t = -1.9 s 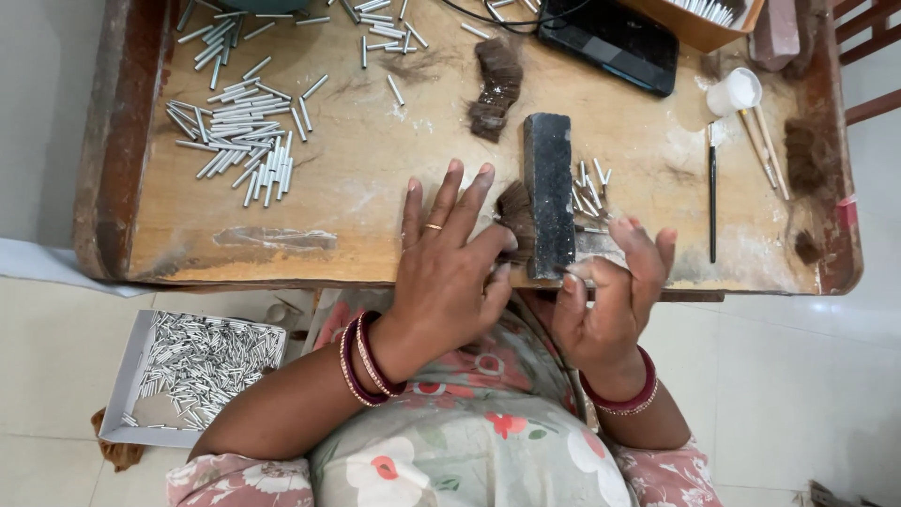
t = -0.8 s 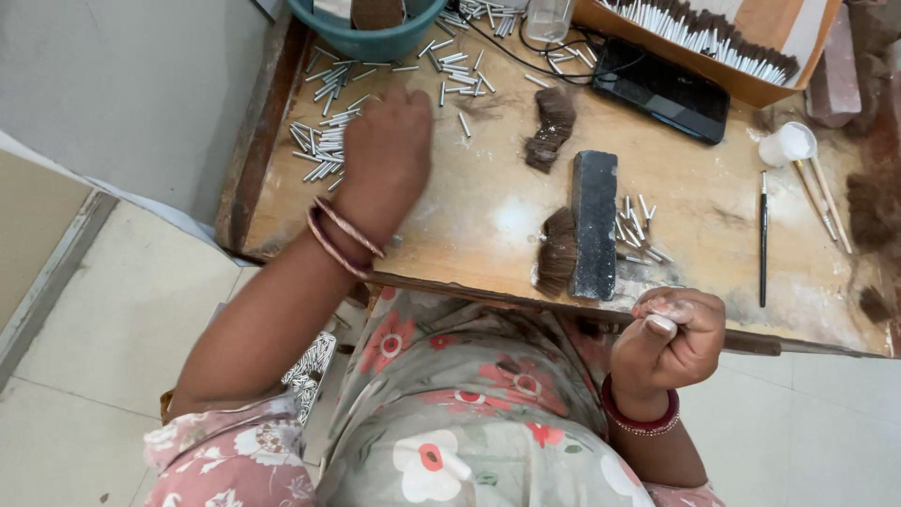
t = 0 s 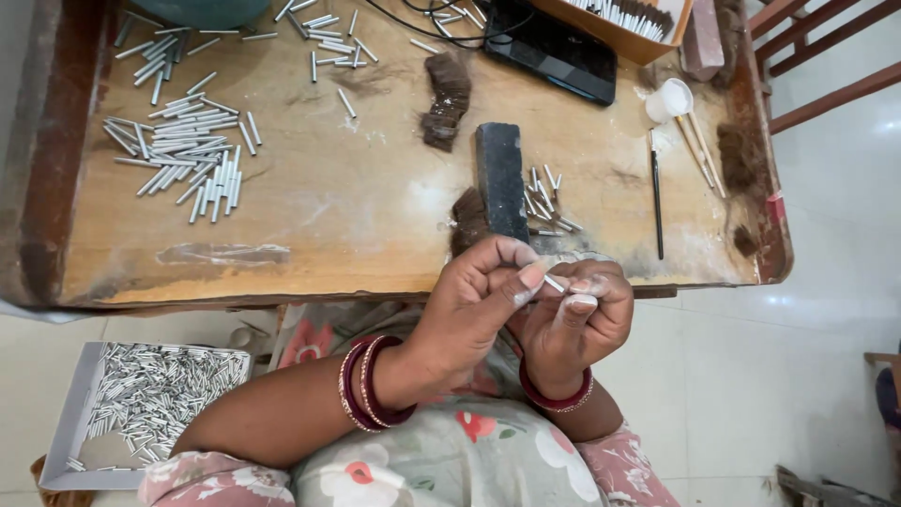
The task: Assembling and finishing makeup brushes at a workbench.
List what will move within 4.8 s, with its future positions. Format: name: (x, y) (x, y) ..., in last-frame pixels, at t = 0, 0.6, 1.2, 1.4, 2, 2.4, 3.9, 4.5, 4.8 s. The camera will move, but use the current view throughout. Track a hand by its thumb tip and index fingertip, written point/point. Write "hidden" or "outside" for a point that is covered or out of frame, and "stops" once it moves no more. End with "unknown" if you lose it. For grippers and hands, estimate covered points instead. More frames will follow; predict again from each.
silver metal ferrule: (553, 283) (555, 296) (553, 315) (546, 309) hidden hidden hidden hidden hidden
left hand: (533, 274)/(538, 271) (535, 295)/(538, 290) (534, 310)/(538, 308) (529, 308)/(540, 302) (494, 282)/(480, 184) (430, 244)/(381, 176) (526, 301)/(509, 307) (313, 60)/(314, 36) (318, 48)/(315, 21)
right hand: (581, 303)/(579, 288) (551, 300)/(574, 296) (553, 314)/(566, 309) (546, 308)/(562, 307) (509, 285)/(524, 257) (485, 288)/(501, 274) (516, 304)/(530, 288) (607, 297)/(608, 284) (615, 298)/(616, 285)

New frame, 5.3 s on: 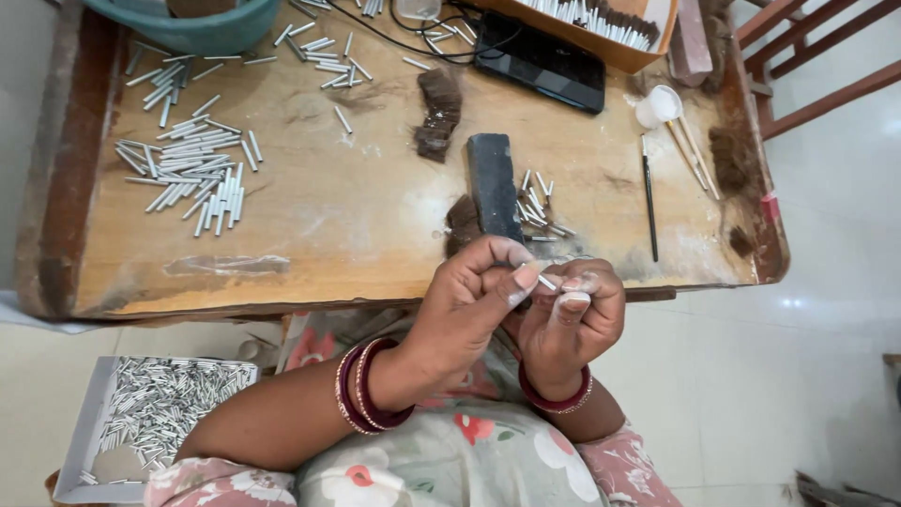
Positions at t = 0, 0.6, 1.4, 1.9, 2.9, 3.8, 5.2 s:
silver metal ferrule: (546, 282) (553, 299) (546, 312) hidden hidden hidden hidden
silver metal ferrule: (343, 120) (343, 120) (343, 120) (343, 120) (343, 120) (343, 120) (544, 248)
left hand: (528, 273)/(533, 271) (537, 295)/(541, 292) (533, 310)/(535, 310) (460, 221)/(447, 171) (448, 273)/(440, 218) (510, 288)/(495, 295) (539, 267)/(537, 258)
right hand: (574, 299)/(571, 285) (575, 300)/(585, 302) (543, 316)/(564, 308) (564, 234)/(583, 227) (471, 262)/(475, 261) (520, 304)/(535, 297) (567, 289)/(564, 277)

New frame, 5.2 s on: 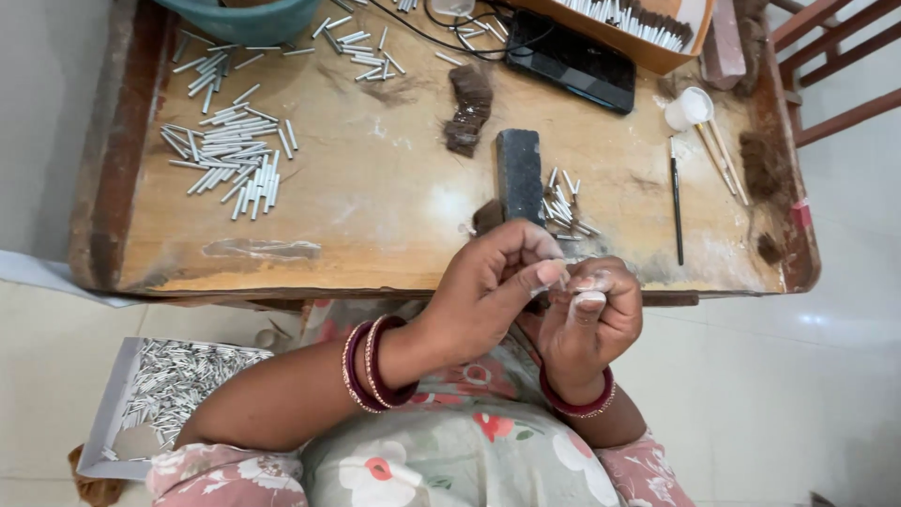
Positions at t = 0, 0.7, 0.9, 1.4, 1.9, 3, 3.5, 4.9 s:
silver metal ferrule: (569, 261) (565, 287) (565, 292) (561, 304) (558, 310) hidden hidden hidden
left hand: (560, 278)/(557, 268) (544, 281)/(547, 281) (546, 291)/(550, 286) (538, 300)/(543, 295) (539, 308)/(550, 306) (488, 260)/(449, 183) (479, 280)/(474, 258) (521, 296)/(513, 299)
right hand: (588, 301)/(584, 288) (589, 298)/(602, 301) (567, 298)/(587, 298) (565, 318)/(590, 302) (559, 308)/(571, 308) (502, 286)/(510, 274) (494, 268)/(499, 264) (521, 325)/(535, 281)

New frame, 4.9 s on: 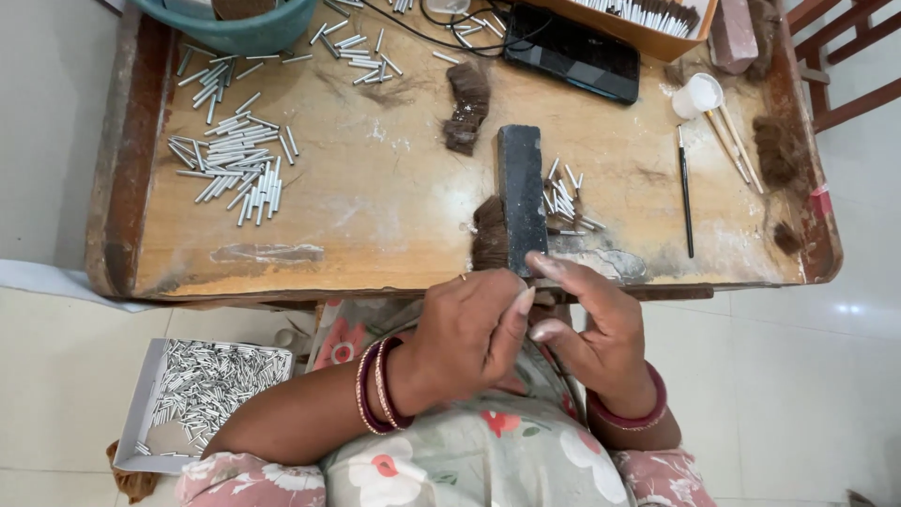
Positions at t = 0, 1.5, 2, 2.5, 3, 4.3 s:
silver metal ferrule: hidden (584, 233) (583, 291) (578, 301) (579, 310) hidden
clump of brown brush hair: (459, 135) (459, 135) (459, 135) (459, 135) (459, 135) (453, 183)
left hand: (522, 298)/(516, 301) (555, 251)/(563, 234) (557, 282)/(563, 279) (555, 298)/(562, 292) (561, 308)/(565, 303) (447, 193)/(445, 168)
right hand: (528, 326)/(539, 281) (605, 300)/(604, 288) (605, 307)/(610, 293) (577, 312)/(610, 297) (583, 306)/(598, 303) (599, 210)/(626, 189)

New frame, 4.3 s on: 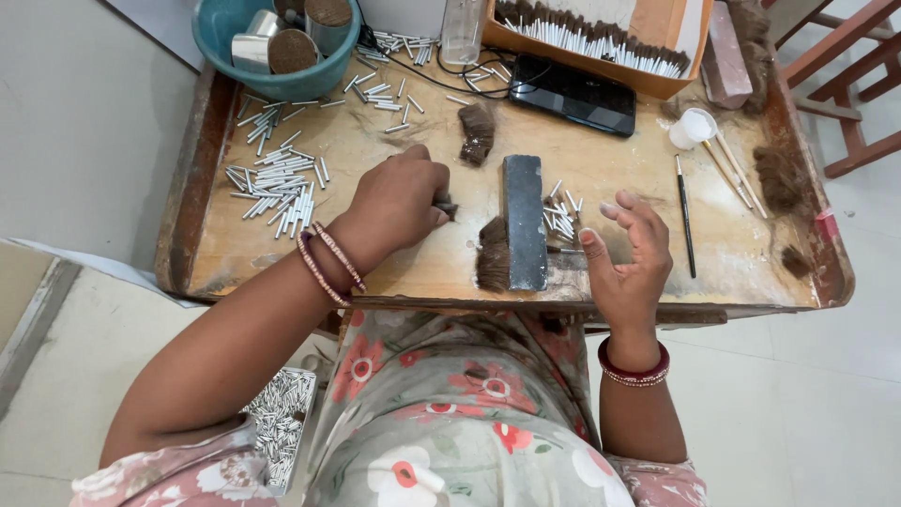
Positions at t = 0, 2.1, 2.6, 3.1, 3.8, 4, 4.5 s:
white cardboard tray of metal ferrules: (277, 422) (260, 346) (222, 349) (57, 332) (39, 289) (53, 269) (52, 293)
clump of brown brush hair: (445, 207) hidden hidden (460, 119) stops
left hand: (441, 217)/(439, 194) (253, 410)/(263, 409) (202, 416)/(221, 408) (5, 434)/(20, 405) (1, 434)/outside (2, 429)/outside (13, 430)/outside

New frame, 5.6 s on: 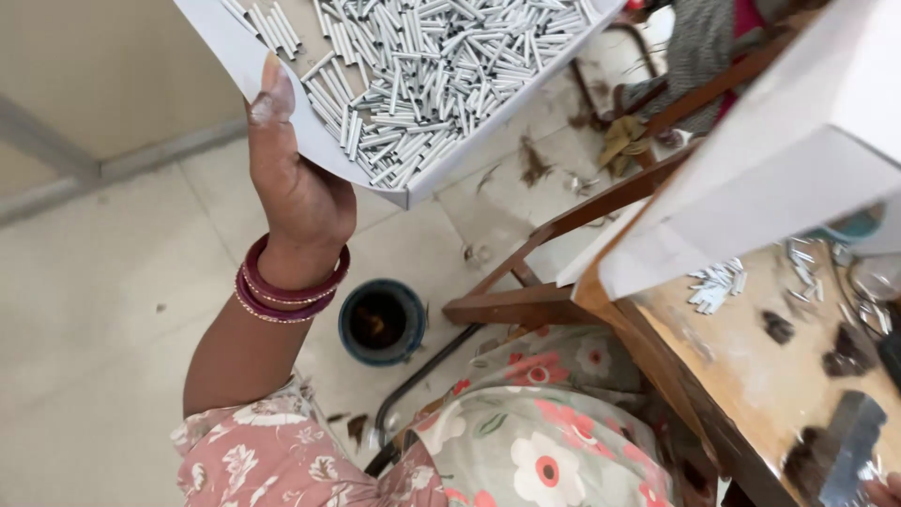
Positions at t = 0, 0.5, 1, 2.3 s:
white cardboard tray of metal ferrules: (408, 56) (804, 103) outside outside

